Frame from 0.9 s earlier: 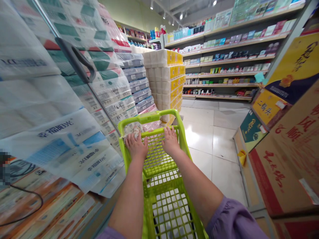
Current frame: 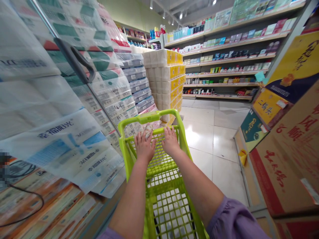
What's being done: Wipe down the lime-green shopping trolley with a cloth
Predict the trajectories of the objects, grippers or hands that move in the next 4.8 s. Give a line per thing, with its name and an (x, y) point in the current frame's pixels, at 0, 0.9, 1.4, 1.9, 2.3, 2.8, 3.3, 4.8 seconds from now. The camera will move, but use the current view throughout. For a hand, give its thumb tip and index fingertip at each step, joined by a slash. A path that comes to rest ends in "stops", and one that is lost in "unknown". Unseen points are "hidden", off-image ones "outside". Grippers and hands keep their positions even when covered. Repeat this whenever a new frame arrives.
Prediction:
lime-green shopping trolley: (162, 177) (163, 177) (163, 177) (163, 177) (162, 176) (163, 175) (163, 175) (168, 202)
small whitish cloth: (145, 135) (144, 132) (117, 135) (128, 137) (136, 134) (154, 129) (135, 131) (148, 215)
left hand: (154, 140)/(152, 133) (153, 140)/(151, 132) (137, 141)/(131, 135) (141, 139)/(134, 134) (147, 137)/(142, 132) (163, 133)/(159, 125) (136, 140)/(141, 135) outside/(151, 211)
right hand: (164, 141)/(164, 129) (164, 141)/(164, 129) (164, 141)/(164, 129) (164, 140)/(164, 129) (164, 140)/(165, 128) (164, 138)/(165, 129) (166, 141)/(165, 129) (221, 228)/(197, 204)

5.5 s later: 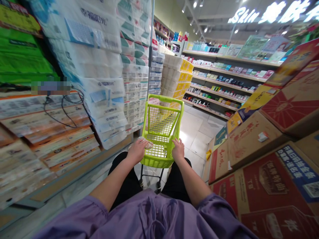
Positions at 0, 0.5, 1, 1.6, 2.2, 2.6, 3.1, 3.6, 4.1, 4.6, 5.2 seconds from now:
lime-green shopping trolley: (160, 135) (162, 135) (164, 135) (165, 133) (166, 136) (169, 135) (171, 134) (171, 133) (169, 132) (167, 132) (165, 135)
small whitish cloth: (146, 144) (146, 148) (153, 150) (148, 148) (161, 156) (157, 149) (167, 154) (163, 151) (169, 147) (155, 147) (178, 136)
left hand: (142, 149)/(148, 142) (147, 155)/(151, 147) (153, 157)/(157, 148) (142, 149)/(146, 140) (143, 155)/(151, 147) (144, 152)/(150, 143) (145, 147)/(152, 139) (148, 150)/(155, 142) (144, 149)/(150, 143) (151, 152)/(150, 147) (146, 150)/(144, 147)
right hand: (176, 150)/(172, 141) (175, 151)/(172, 141) (175, 151)/(173, 141) (151, 153)/(148, 148) (165, 163)/(162, 160) (156, 153)/(153, 147) (168, 156)/(164, 150) (165, 154)/(160, 148) (169, 148)/(166, 144) (156, 148)/(154, 144) (181, 138)/(177, 134)

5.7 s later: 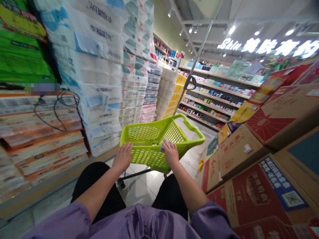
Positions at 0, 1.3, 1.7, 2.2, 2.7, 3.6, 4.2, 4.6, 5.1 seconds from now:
small whitish cloth: (163, 146) (159, 150) (159, 151) (165, 147) (152, 147) (124, 142) (147, 149) (134, 145) (119, 146)
left hand: (129, 154)/(131, 145) (158, 150)/(160, 142) (161, 155)/(163, 151) (168, 154)/(169, 152) (163, 150)/(165, 145) (130, 145)/(132, 140) (161, 154)/(161, 143) (144, 150)/(144, 142) (135, 146)/(130, 138)
right hand: (167, 150)/(162, 144) (166, 146)/(164, 136) (175, 145)/(178, 144) (175, 147)/(178, 145) (173, 147)/(176, 145) (173, 148)/(175, 143) (170, 151)/(171, 142) (168, 152)/(165, 144) (165, 154)/(164, 143)

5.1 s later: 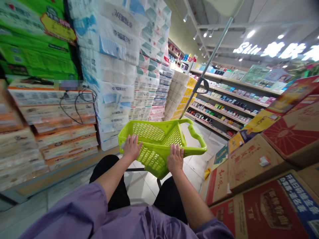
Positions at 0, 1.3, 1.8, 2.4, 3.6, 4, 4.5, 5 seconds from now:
small whitish cloth: (128, 142) (152, 144) (150, 149) (165, 151) (142, 149) (124, 145) (128, 142) (156, 148)
left hand: (142, 144)/(138, 136) (152, 149)/(160, 143) (145, 150)/(151, 145) (161, 155)/(165, 146) (135, 150)/(142, 146) (118, 147)/(122, 141) (136, 147)/(135, 139) (161, 156)/(170, 152)

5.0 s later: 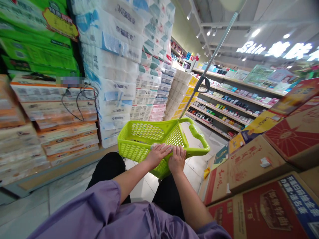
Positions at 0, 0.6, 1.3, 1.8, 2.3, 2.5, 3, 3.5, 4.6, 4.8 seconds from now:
small whitish cloth: (157, 147) (154, 146) (129, 142) (149, 146) (125, 141) (128, 142) (151, 146) (164, 151) (175, 149) (175, 149)
left hand: (161, 154)/(171, 150) (155, 153)/(164, 151) (135, 149)/(141, 146) (150, 153)/(157, 151) (127, 147)/(132, 145) (135, 148)/(140, 147) (158, 154)/(164, 152) (167, 159)/(169, 146) (153, 150)/(158, 145) (152, 150)/(158, 145)

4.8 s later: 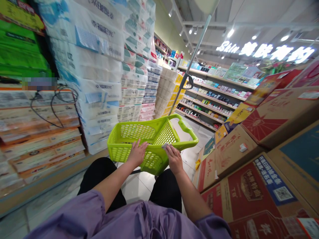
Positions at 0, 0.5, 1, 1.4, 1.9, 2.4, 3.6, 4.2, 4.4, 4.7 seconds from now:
lime-green shopping trolley: (149, 142) (148, 142) (149, 142) (148, 142) (148, 143) (146, 141) (149, 137) (150, 134) stops
small whitish cloth: (166, 147) (163, 149) (160, 154) (163, 155) (160, 147) (182, 142) (174, 142) (166, 148) (175, 148) (173, 148)
left hand: (144, 151)/(149, 144) (144, 150)/(149, 144) (142, 151)/(149, 145) (142, 152)/(149, 145) (145, 149)/(148, 144) (141, 147)/(144, 143) (154, 140)/(154, 136) (159, 140)/(162, 140) (158, 140)/(160, 143) (156, 140)/(157, 144)
right hand: (170, 155)/(165, 149) (166, 155)/(161, 147) (162, 160)/(156, 155) (164, 159)/(160, 155) (164, 154)/(159, 149) (182, 145)/(179, 141) (175, 143)/(172, 141) (171, 152)/(165, 146) (180, 150)/(174, 145) (175, 151)/(171, 145)

